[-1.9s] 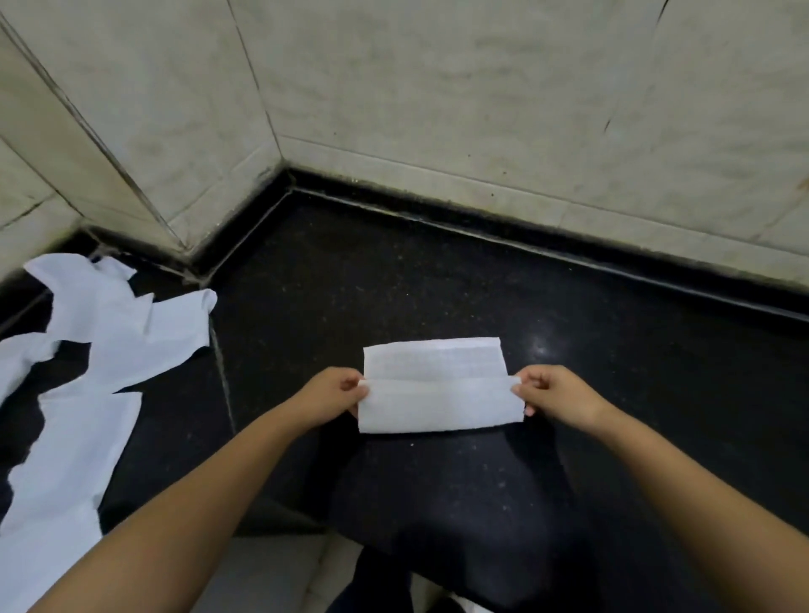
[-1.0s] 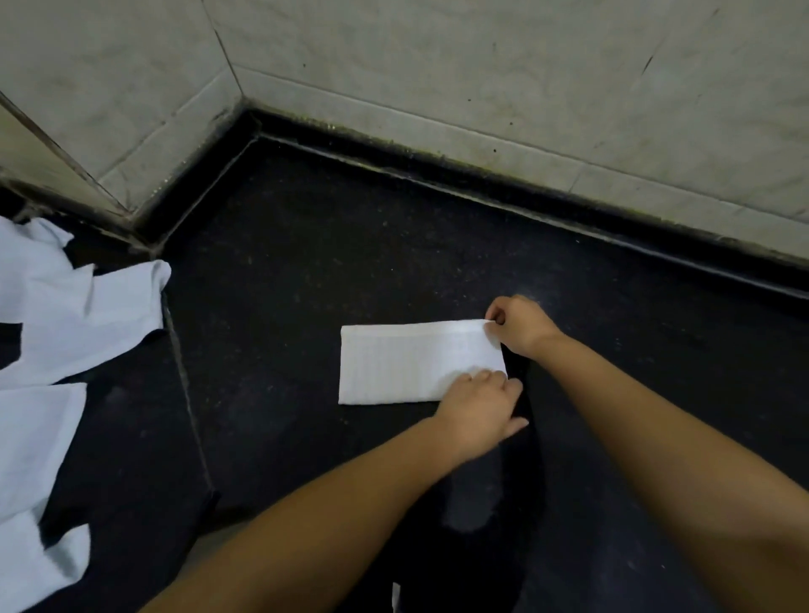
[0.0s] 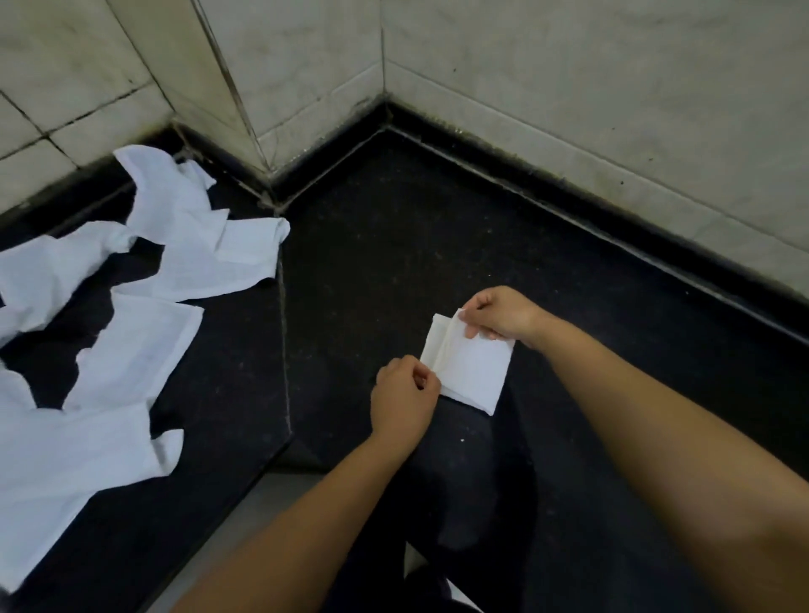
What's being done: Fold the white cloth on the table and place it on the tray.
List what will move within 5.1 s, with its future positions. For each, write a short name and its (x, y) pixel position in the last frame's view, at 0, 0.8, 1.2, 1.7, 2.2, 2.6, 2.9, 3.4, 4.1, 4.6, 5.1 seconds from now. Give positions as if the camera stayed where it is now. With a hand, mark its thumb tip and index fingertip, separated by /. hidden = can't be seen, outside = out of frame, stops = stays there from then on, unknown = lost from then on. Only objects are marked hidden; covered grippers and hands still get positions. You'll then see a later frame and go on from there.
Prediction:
white cloth: (470, 364) (464, 359) (466, 362) (568, 487) outside hidden hidden hidden hidden hidden hidden
left hand: (430, 370)/(428, 377) (442, 333)/(419, 324) (442, 339)/(430, 343) (520, 448)/(523, 432) outside unknown
right hand: (461, 315)/(460, 320) (517, 343)/(524, 366) (501, 365)/(501, 369) (598, 472)/(600, 464) outside unknown

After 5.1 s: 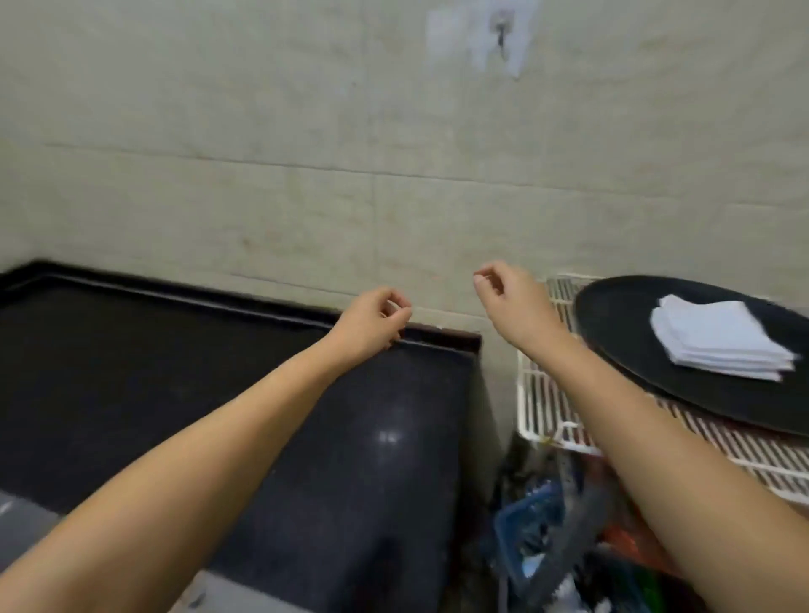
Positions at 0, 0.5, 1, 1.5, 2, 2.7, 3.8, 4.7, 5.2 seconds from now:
left hand: (407, 311)/(408, 316) outside outside outside outside outside outside (29, 358)/(57, 349) (28, 360)/(58, 351)
right hand: (476, 279)/(474, 282) (53, 462)/(69, 428) outside outside outside outside (7, 383)/(0, 389) (34, 370)/(54, 376) (24, 373)/(28, 373)

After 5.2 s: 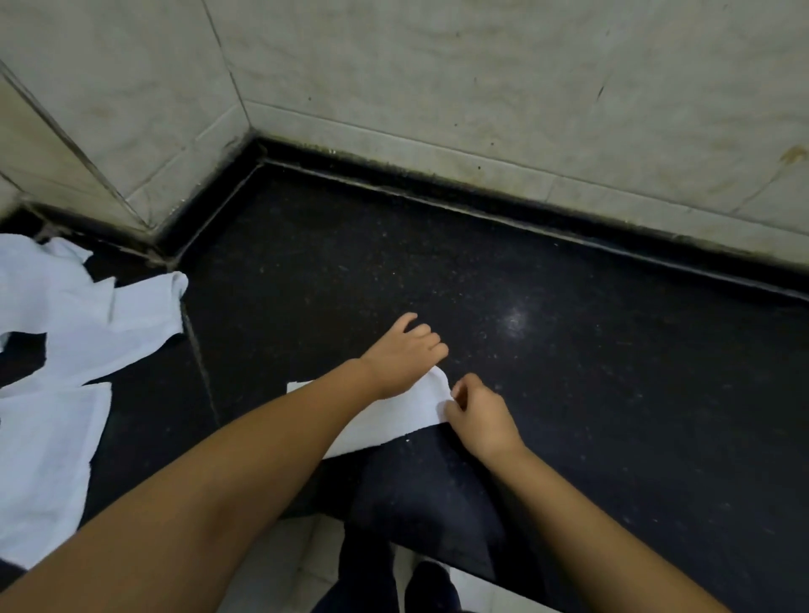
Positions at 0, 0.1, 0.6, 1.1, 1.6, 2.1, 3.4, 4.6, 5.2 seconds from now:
white cloth: (386, 415) (373, 414) (330, 397) (328, 412) (340, 410) (463, 437) hidden outside outside
left hand: (411, 360)/(444, 344) (394, 353)/(428, 333) (277, 402)/(295, 385) (280, 393)/(271, 391) (311, 413)/(303, 419) (426, 427)/(422, 402) unknown
right hand: (449, 399)/(453, 398) (436, 393)/(439, 383) (303, 425)/(306, 413) (358, 372)/(362, 366) (365, 392)/(370, 398) (506, 430)/(497, 428) unknown

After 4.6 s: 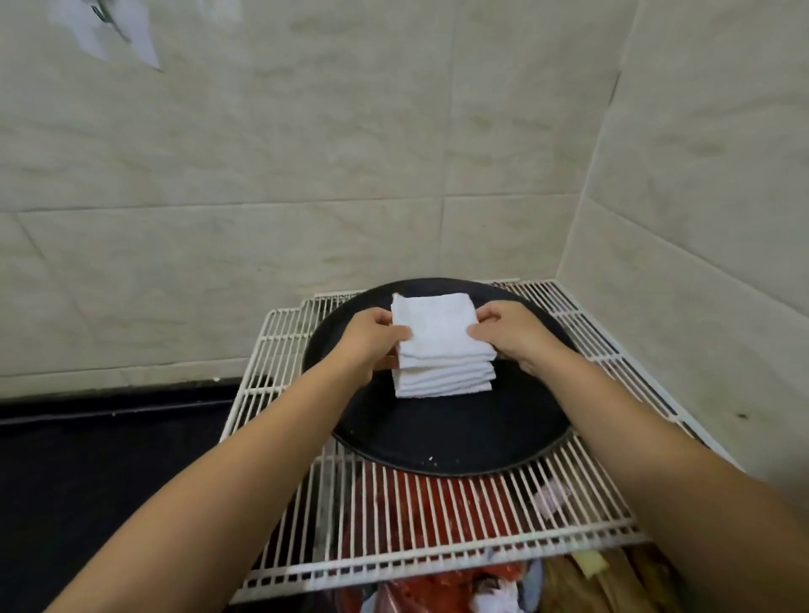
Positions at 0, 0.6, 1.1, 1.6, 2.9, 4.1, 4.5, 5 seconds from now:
left hand: (409, 333)/(406, 328) (358, 320)/(343, 318) outside unknown
right hand: (471, 332)/(469, 331) (469, 298)/(476, 284) outside unknown

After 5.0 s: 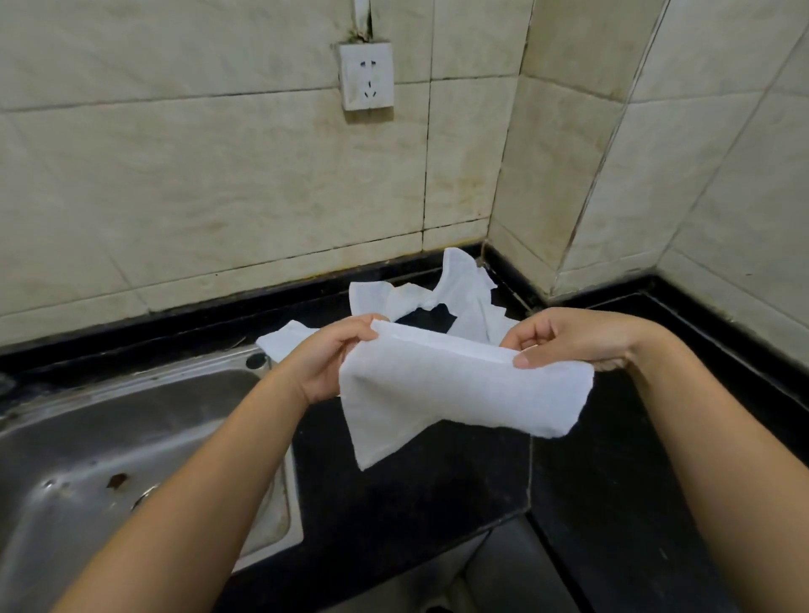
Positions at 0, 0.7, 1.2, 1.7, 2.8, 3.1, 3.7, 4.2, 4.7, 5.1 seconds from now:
white cloth: (449, 386) (425, 414) (427, 440) (423, 446) (456, 435) (457, 440) (466, 424) outside hidden hidden
left hand: (379, 338)/(385, 337) (366, 380)/(373, 379) (358, 466)/(371, 465) (366, 457)/(342, 455) (490, 475)/(496, 453) (418, 421)/(405, 415) (441, 413)/(435, 419) (594, 602)/(586, 602) unknown
right hand: (514, 366)/(503, 370) (478, 385)/(467, 386) (493, 480)/(482, 468) (368, 402)/(367, 400) (494, 408)/(476, 411) (476, 418)/(494, 428) (489, 423)/(488, 421) outside unknown

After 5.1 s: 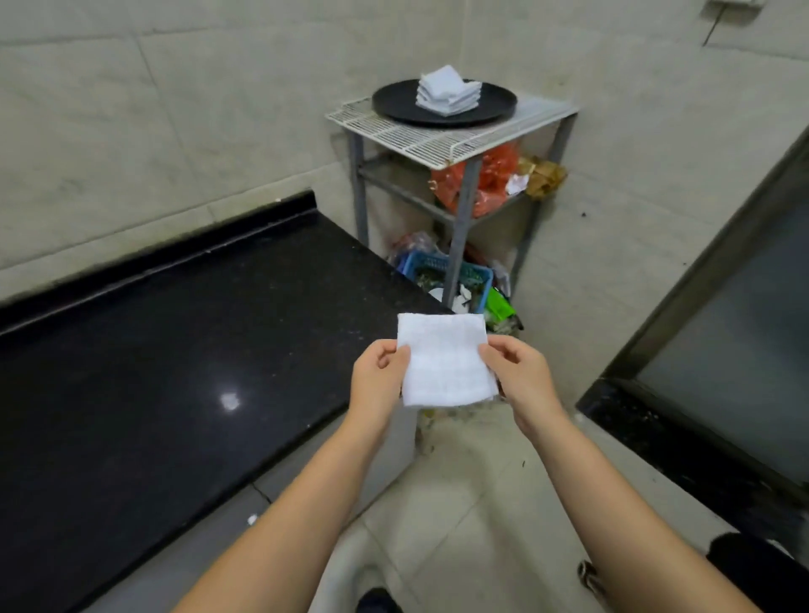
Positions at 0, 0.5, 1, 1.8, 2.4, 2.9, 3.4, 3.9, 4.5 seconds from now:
white cloth: (445, 359) (472, 142) (461, 72) (446, 84) hidden hidden hidden hidden hidden
left hand: (406, 350)/(413, 358) (441, 136)/(443, 145) (438, 69)/(441, 74) (413, 77)/(411, 89) (208, 348)/(205, 365) outside outside unknown
right hand: (480, 349)/(473, 343) (497, 131)/(494, 125) (475, 64)/(471, 66) (453, 54)/(450, 53) (240, 305)/(224, 308) outside outside outside outside

